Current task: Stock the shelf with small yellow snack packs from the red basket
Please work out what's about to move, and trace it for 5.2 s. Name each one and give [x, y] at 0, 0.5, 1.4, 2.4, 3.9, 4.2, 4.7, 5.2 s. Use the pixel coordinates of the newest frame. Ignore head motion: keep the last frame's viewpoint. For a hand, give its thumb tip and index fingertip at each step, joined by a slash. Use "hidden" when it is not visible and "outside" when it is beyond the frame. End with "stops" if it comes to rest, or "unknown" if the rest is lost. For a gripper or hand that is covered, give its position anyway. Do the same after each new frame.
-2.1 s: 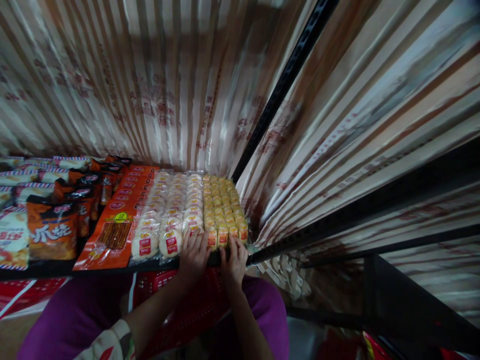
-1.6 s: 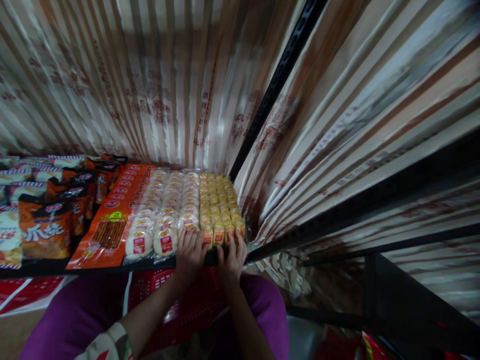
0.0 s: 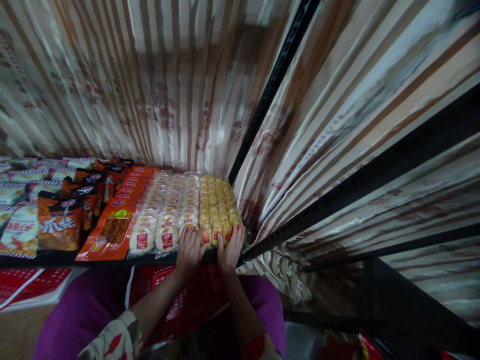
left hand: [207, 242]/[204, 231] [202, 254]/[205, 248] [201, 249]/[206, 243] [199, 250]/[206, 242] [196, 259]/[204, 247] [170, 247]/[174, 230] [155, 226]/[155, 211] [157, 226]/[156, 210]
right hand: [221, 236]/[235, 224] [213, 254]/[209, 244] [218, 237]/[216, 226] [215, 230]/[216, 218] [207, 263]/[204, 249] [186, 257]/[186, 240] [161, 215]/[165, 202] [158, 209]/[163, 200]

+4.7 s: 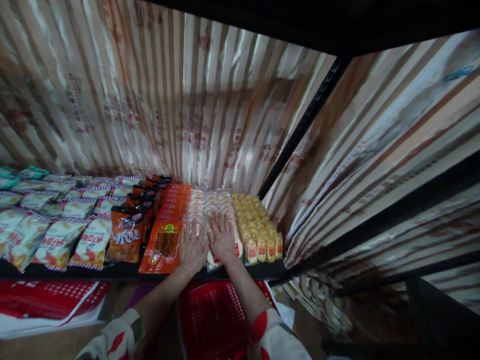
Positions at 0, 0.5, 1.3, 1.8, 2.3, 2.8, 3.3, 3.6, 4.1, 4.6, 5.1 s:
left hand: [207, 242]/[205, 227] [207, 242]/[205, 226] [208, 217]/[207, 207] [211, 209]/[209, 200] [213, 208]/[212, 200] [214, 202]/[213, 194] [214, 201]/[211, 195] [213, 201]/[211, 193] [210, 209]/[207, 201] [200, 225]/[194, 213] [203, 239]/[199, 225]
right hand: [211, 231]/[212, 219] [205, 225]/[206, 217] [212, 212]/[213, 204] [214, 205]/[217, 197] [216, 204]/[218, 198] [218, 199]/[220, 192] [217, 200]/[218, 193] [218, 198]/[220, 191] [215, 207]/[217, 200] [216, 218]/[216, 208] [214, 229]/[215, 219]

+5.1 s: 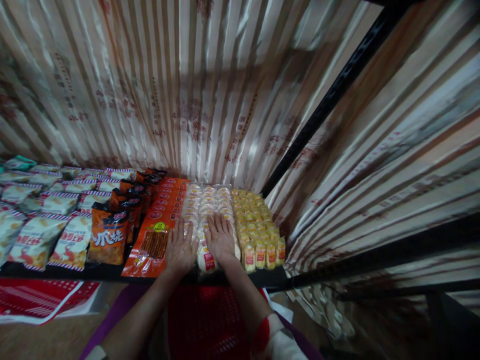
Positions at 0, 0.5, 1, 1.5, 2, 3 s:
left hand: [195, 240]/[191, 225] [208, 247]/[207, 230] [217, 252]/[215, 235] [221, 252]/[218, 235] [240, 261]/[236, 242] [201, 236]/[198, 219]
right hand: [207, 230]/[210, 218] [215, 223]/[218, 213] [215, 216]/[220, 206] [215, 213]/[220, 205] [227, 211]/[231, 202] [203, 205]/[206, 196]

